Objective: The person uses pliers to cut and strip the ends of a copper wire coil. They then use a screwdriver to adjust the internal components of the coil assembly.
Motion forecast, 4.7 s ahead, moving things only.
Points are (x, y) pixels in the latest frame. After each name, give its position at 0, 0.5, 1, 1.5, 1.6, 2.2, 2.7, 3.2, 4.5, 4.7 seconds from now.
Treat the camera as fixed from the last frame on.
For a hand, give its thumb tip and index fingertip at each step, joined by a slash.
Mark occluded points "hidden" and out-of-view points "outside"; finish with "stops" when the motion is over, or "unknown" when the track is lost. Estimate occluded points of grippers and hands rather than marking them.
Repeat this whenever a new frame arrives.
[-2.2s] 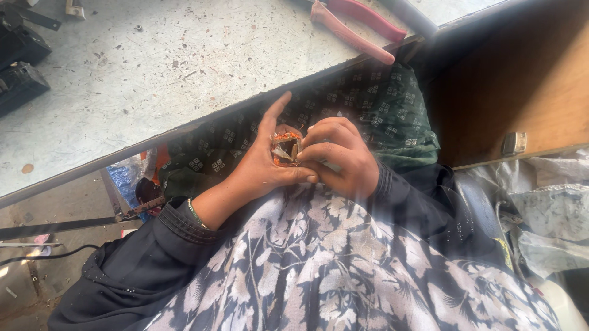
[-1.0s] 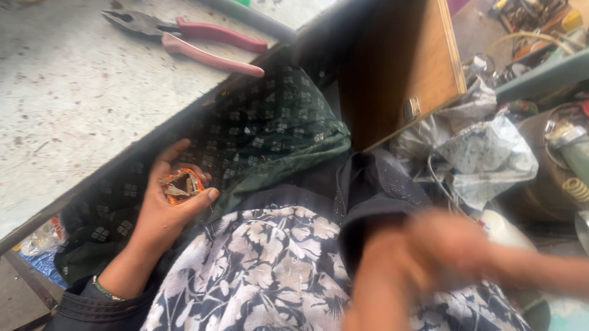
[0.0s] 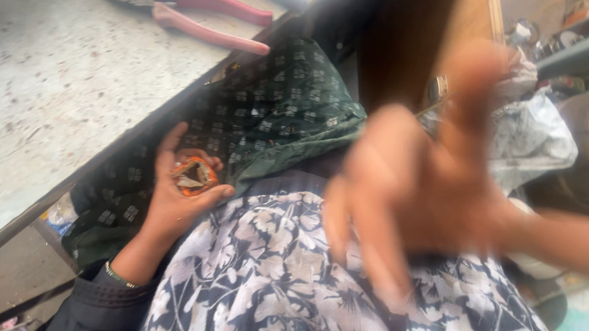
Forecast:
copper wire coil: (194, 176) (221, 192) (184, 176) (169, 180) (172, 178) (168, 178) (168, 178) (170, 179) (165, 182) (159, 182)
pink-handled pliers: (175, 9) (160, 10) (192, 16) (177, 19) (218, 51) (238, 184) (232, 201) (231, 203) (226, 203) (226, 192)
left hand: (229, 191)/(184, 126) (232, 215)/(239, 163) (221, 193)/(198, 159) (205, 189)/(171, 148) (204, 187)/(175, 148) (193, 186)/(170, 148) (193, 183)/(168, 146) (194, 184)/(170, 147) (192, 186)/(169, 149) (190, 189)/(168, 149)
right hand: (483, 231)/(406, 81) (216, 40)/(194, 12) (197, 26)/(223, 10) (245, 27)/(235, 12) (265, 69)/(253, 58) (275, 181)/(254, 164) (270, 190)/(248, 174) (268, 191)/(248, 175) (264, 190)/(243, 171) (270, 178)/(243, 160)

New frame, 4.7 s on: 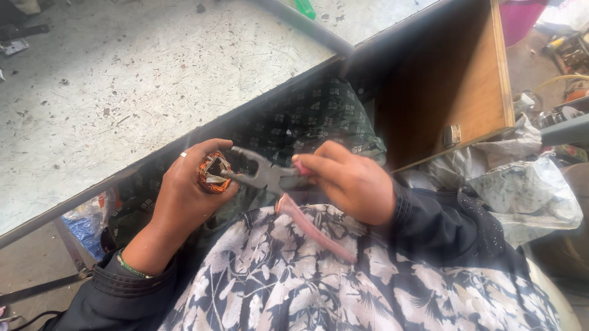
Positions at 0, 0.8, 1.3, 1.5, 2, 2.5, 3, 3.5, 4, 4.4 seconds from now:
copper wire coil: (214, 172) (219, 170) (224, 174) (226, 180) (219, 175) (216, 175) (227, 176) (224, 188) (244, 170) (254, 173)
pink-handled pliers: (285, 183) (282, 188) (282, 189) (278, 192) (277, 187) (271, 181) (278, 178) (283, 183) (306, 169) (311, 171)
left hand: (239, 181)/(227, 143) (243, 179)/(229, 142) (237, 186)/(234, 145) (231, 190)/(235, 148) (232, 186)/(224, 139) (232, 185)/(220, 140) (239, 185)/(230, 136) (246, 217)/(239, 152) (181, 202)/(174, 169) (72, 228)/(52, 220)
right hand: (318, 176)/(297, 157) (312, 181)/(291, 162) (306, 212)/(294, 159) (306, 241)/(294, 164) (289, 212)/(281, 161) (299, 208)/(278, 150) (299, 201)/(286, 147) (306, 191)/(286, 154) (314, 180)/(309, 148) (323, 182)/(316, 150)

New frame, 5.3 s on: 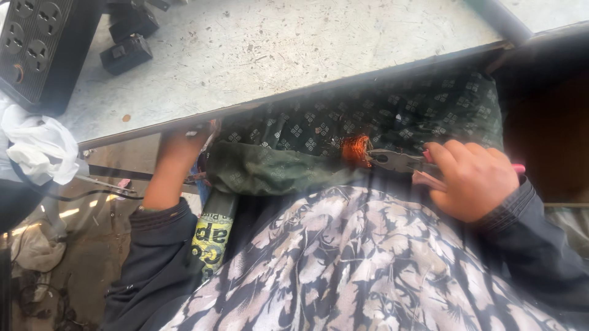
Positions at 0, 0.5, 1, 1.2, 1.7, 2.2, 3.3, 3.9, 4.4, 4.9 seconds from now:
copper wire coil: (356, 151) (351, 156) (352, 160) (353, 161) (360, 160) stops
pink-handled pliers: (416, 165) (411, 170) (411, 174) (410, 174) (416, 175) (408, 175) stops
left hand: (212, 127)/(204, 120) (245, 129)/(245, 122) (264, 11)/outside (278, 29)/(273, 2) outside outside (346, 28)/outside (387, 40)/outside (409, 24)/outside outside
right hand: (424, 181)/(428, 148) (424, 188)/(424, 153) (428, 192)/(422, 154) (428, 194)/(421, 155) (423, 191)/(425, 161) (424, 193)/(419, 161) (425, 195)/(420, 162) (429, 198)/(421, 163) (420, 195)/(417, 165) (429, 194)/(420, 163)

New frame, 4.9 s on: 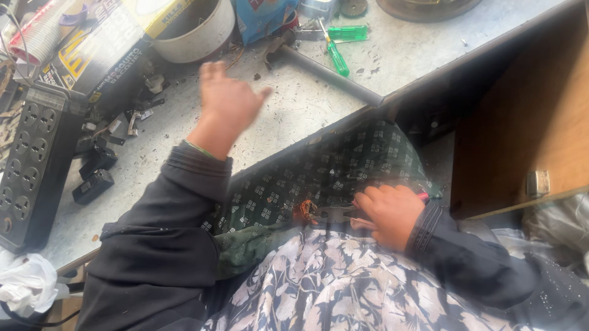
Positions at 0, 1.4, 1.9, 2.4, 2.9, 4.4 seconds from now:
copper wire coil: (305, 213) (311, 212) (309, 208) (305, 208) (304, 213) (301, 198)
pink-handled pliers: (352, 215) (356, 214) (354, 211) (351, 211) (348, 215) (347, 203)
green patterned cloth: (308, 184) (308, 184) (308, 184) (308, 184) (308, 184) (306, 198)
left hand: (273, 88)/(238, 101) (294, 23)/(286, 16) (299, 47)/(301, 43) (233, 48)/(226, 39) (196, 114)/(198, 98) (195, 236)/(187, 240)
right hand: (374, 228)/(358, 201) (361, 224)/(364, 202) (359, 222)/(364, 201) (362, 222)/(360, 197) (355, 227)/(356, 201) (353, 218)/(357, 195)

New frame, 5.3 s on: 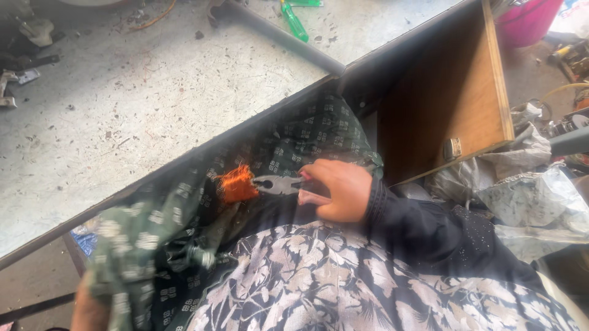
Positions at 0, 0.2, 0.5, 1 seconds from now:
copper wire coil: (238, 185) (227, 187) (208, 208) (215, 219)
pink-handled pliers: (299, 187) (294, 190) (273, 206) (269, 211)
green patterned cloth: (239, 170) (250, 162) (252, 169) (247, 165)
left hand: (188, 212)/(192, 202) (209, 208)/(210, 196) (221, 215)/(222, 202) (219, 236)/(220, 219)
right hand: (308, 201)/(306, 175) (301, 206)/(299, 179) (290, 224)/(279, 186) (293, 219)/(267, 180)

